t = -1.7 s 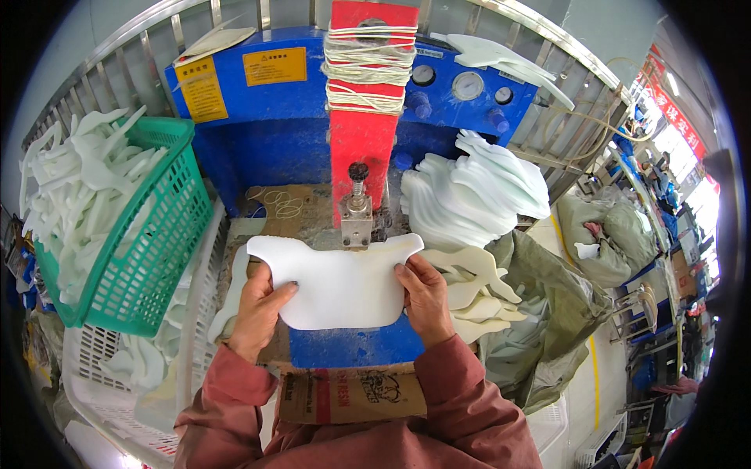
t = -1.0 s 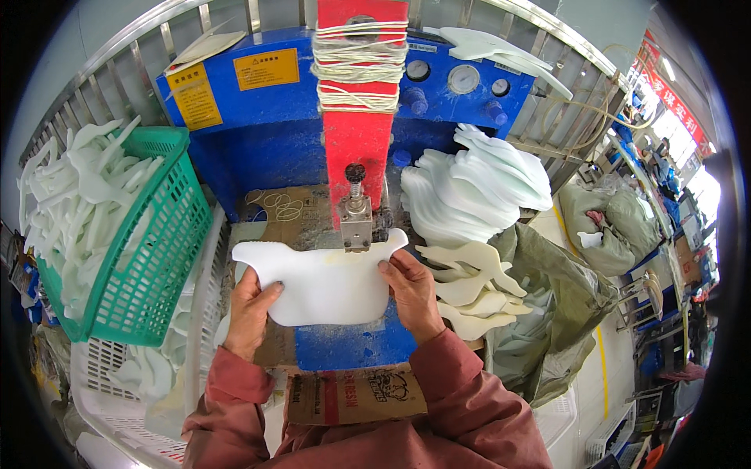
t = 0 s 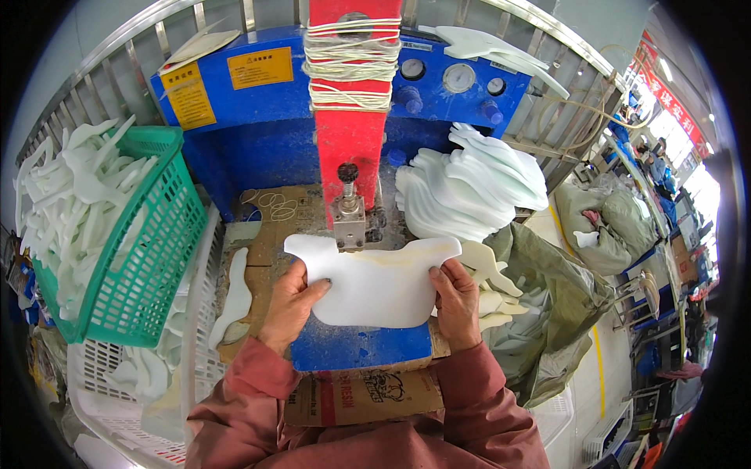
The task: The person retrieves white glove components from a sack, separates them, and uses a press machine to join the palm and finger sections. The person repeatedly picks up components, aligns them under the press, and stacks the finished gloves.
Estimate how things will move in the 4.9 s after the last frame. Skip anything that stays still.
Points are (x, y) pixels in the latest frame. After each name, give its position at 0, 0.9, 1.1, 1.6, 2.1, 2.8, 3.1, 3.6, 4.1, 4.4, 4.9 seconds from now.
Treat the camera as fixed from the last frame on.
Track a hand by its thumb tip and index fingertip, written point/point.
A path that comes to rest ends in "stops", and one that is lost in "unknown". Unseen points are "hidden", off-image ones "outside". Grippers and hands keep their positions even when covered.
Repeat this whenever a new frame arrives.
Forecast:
wide white foam panel: (374, 286) (367, 282) (373, 285) (393, 296) (415, 304) (373, 361) (353, 357) (340, 349) stops
curved cream foam strip: (478, 256) (478, 256) (478, 256) (478, 256) (478, 256) (478, 256) (478, 256) (457, 255) (349, 366) (341, 374) (324, 370)
left hand: (326, 283)/(328, 260) (316, 278)/(316, 248) (323, 280)/(325, 252) (345, 291)/(346, 262) (368, 298)/(371, 272) (312, 363)/(311, 341) (304, 362)/(301, 342) (272, 372)/(263, 352) (335, 349)/(336, 326) (335, 362)/(335, 336) (283, 368)/(283, 349)
right hand: (434, 271)/(428, 255) (425, 264)/(417, 251) (433, 268)/(425, 254) (450, 284)/(444, 267) (470, 294)/(465, 282) (404, 352)/(399, 354) (449, 320)/(450, 305) (481, 266)/(484, 247) (396, 379)/(390, 369) (376, 395)/(370, 374) (357, 393)/(339, 370)

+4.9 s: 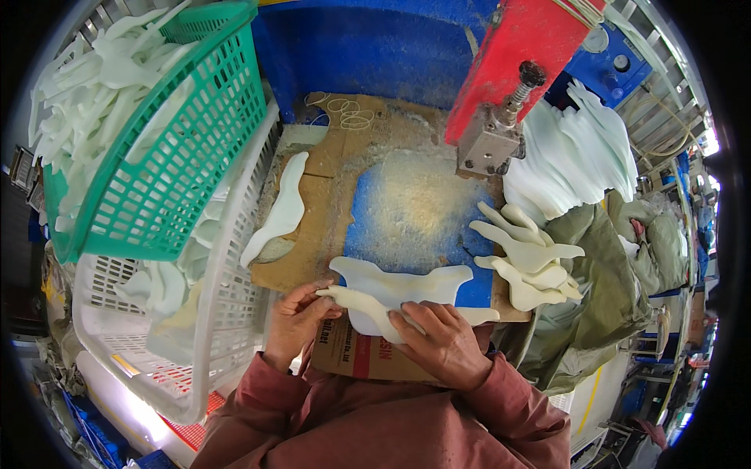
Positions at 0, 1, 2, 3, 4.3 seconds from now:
curved cream foam strip: (391, 319) (384, 266) (391, 265) (430, 270) (422, 272)
left hand: (325, 300)/(329, 279) (328, 279)/(329, 266) (333, 271)/(328, 268) (354, 269)/(357, 253) (395, 296)/(395, 271)
right hand: (406, 346)/(396, 316) (395, 313)/(389, 286) (396, 302)/(387, 287) (388, 297)/(383, 286) (450, 284)/(450, 272)

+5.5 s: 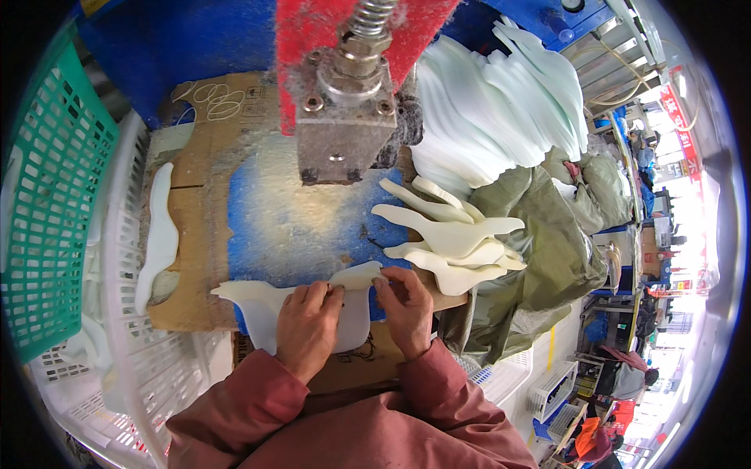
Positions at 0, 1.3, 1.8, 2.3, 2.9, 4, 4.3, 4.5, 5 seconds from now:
wide white foam panel: (323, 322) (323, 322) (323, 322) (323, 322) (310, 315) (300, 293) (294, 284) (289, 280) (281, 264)
curved cream foam strip: (299, 295) (296, 296) (299, 286) (308, 282) (301, 288) (312, 284) (309, 274) (307, 266) (303, 244)
left hand: (332, 307)/(340, 290) (335, 307)/(340, 287) (342, 300)/(345, 284) (331, 290)/(334, 275) (327, 354)/(321, 322) (281, 297)/(292, 277) (282, 280)/(289, 262) (279, 269)/(287, 255) (271, 244)/(279, 237)
right hand: (378, 283)/(381, 275) (380, 266)/(386, 264) (384, 264)/(391, 261) (374, 257)/(380, 257) (362, 259)/(367, 260) (381, 268)/(371, 278) stops

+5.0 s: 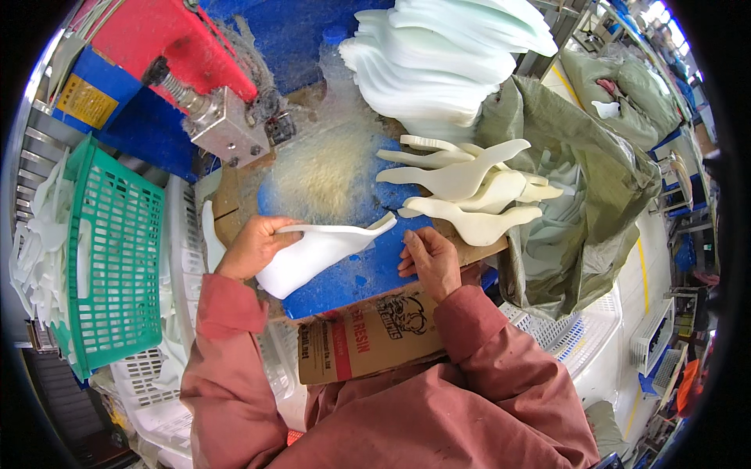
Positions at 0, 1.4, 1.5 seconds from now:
curved cream foam strip: (329, 230) (310, 229) (322, 228)
left hand: (300, 236)/(307, 229) (257, 291)/(261, 258) (264, 297)/(270, 266)

